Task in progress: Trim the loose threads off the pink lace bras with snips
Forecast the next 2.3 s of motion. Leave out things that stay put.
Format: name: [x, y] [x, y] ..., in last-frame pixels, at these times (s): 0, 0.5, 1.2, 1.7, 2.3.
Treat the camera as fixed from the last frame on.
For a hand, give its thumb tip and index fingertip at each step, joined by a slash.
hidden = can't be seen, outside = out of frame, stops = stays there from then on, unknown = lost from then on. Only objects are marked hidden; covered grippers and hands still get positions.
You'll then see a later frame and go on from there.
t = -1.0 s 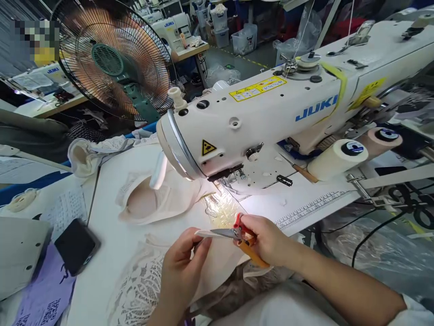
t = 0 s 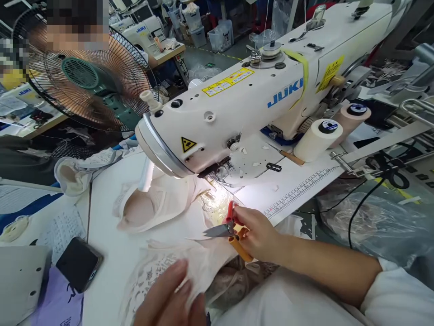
orange and red handled snips: [232, 233] [238, 237] [240, 220] [248, 231] [259, 244]
pale pink lace bra: [170, 249] [167, 250] [167, 248] [165, 249] [158, 252]
left hand: [193, 270]/[185, 256] [213, 241]/[215, 248] [223, 231]/[221, 242] [223, 234]/[221, 245] [215, 230]/[212, 247]
right hand: [231, 236]/[238, 232] [228, 249]/[240, 237] [225, 238]/[233, 231] unknown

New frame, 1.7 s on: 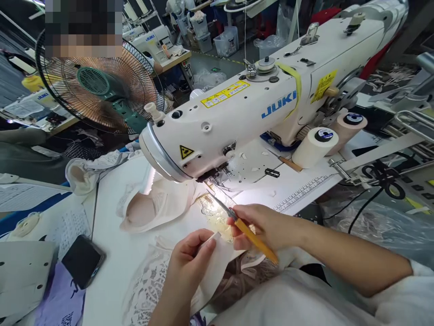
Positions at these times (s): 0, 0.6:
orange and red handled snips: [243, 234] [254, 248]
left hand: [218, 237]/[217, 247] [211, 233]/[208, 249]

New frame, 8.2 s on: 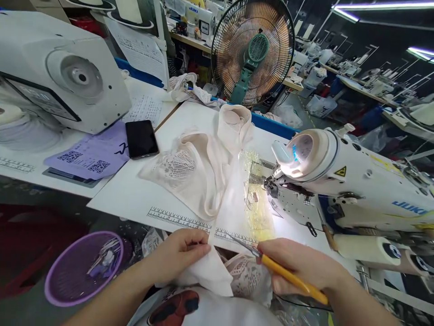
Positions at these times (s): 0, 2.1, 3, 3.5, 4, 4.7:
orange and red handled snips: [275, 266] hidden [299, 242] [302, 250] [309, 250] [317, 250]
pale pink lace bra: [200, 186] hidden [220, 189] [215, 192] [215, 188] [251, 188]

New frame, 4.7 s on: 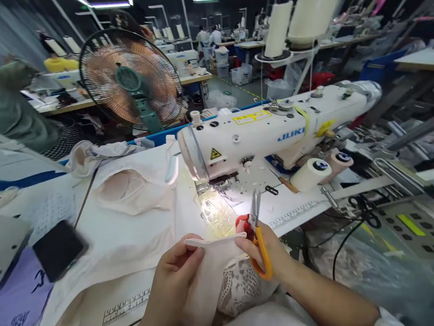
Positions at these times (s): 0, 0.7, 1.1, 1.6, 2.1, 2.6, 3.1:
orange and red handled snips: [256, 235] [248, 242] [249, 245] [252, 245] [269, 257] [266, 258] [257, 246]
pale pink lace bra: [146, 246] [151, 240] [156, 239] [157, 236] [155, 237] [150, 238] [147, 241]
left hand: [207, 247]/[205, 254] [217, 266]/[225, 246] [224, 244]/[220, 256] [230, 238]/[223, 248] [234, 239]/[225, 254] [232, 238]/[226, 252] [221, 236]/[220, 247]
right hand: [236, 241]/[241, 240] [230, 244]/[245, 243] [231, 256]/[240, 246] [242, 259]/[254, 251] [262, 274]/[279, 260] [255, 273]/[275, 260] [240, 247]/[248, 240]

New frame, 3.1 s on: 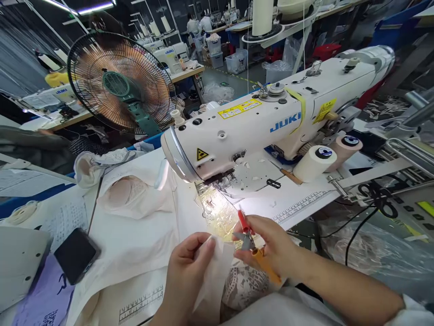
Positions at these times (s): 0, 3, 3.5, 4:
orange and red handled snips: [253, 248] [385, 293] [269, 260] [194, 239]
pale pink lace bra: [142, 249] [133, 303] [138, 282] [138, 275]
left hand: [216, 239]/[216, 250] outside [166, 312]/[148, 290] [171, 304]/[150, 283]
right hand: [236, 250]/[244, 242] [372, 304]/[380, 306] unknown

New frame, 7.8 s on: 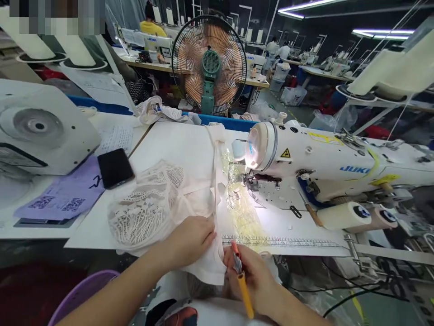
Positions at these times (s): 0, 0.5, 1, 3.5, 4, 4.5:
orange and red handled snips: [240, 277] [249, 242] [235, 240] [243, 228] [307, 260] [272, 257]
pale pink lace bra: [173, 208] [166, 212] [159, 214] [182, 251] [217, 227] [203, 244]
left hand: [216, 233]/[207, 245] [199, 237]/[197, 253] [186, 253]/[187, 269] unknown
right hand: [227, 280]/[234, 277] [245, 261]/[256, 253] [231, 269]/[242, 243] [214, 254]/[223, 242] [279, 258]/[295, 258] [257, 252]/[270, 255]

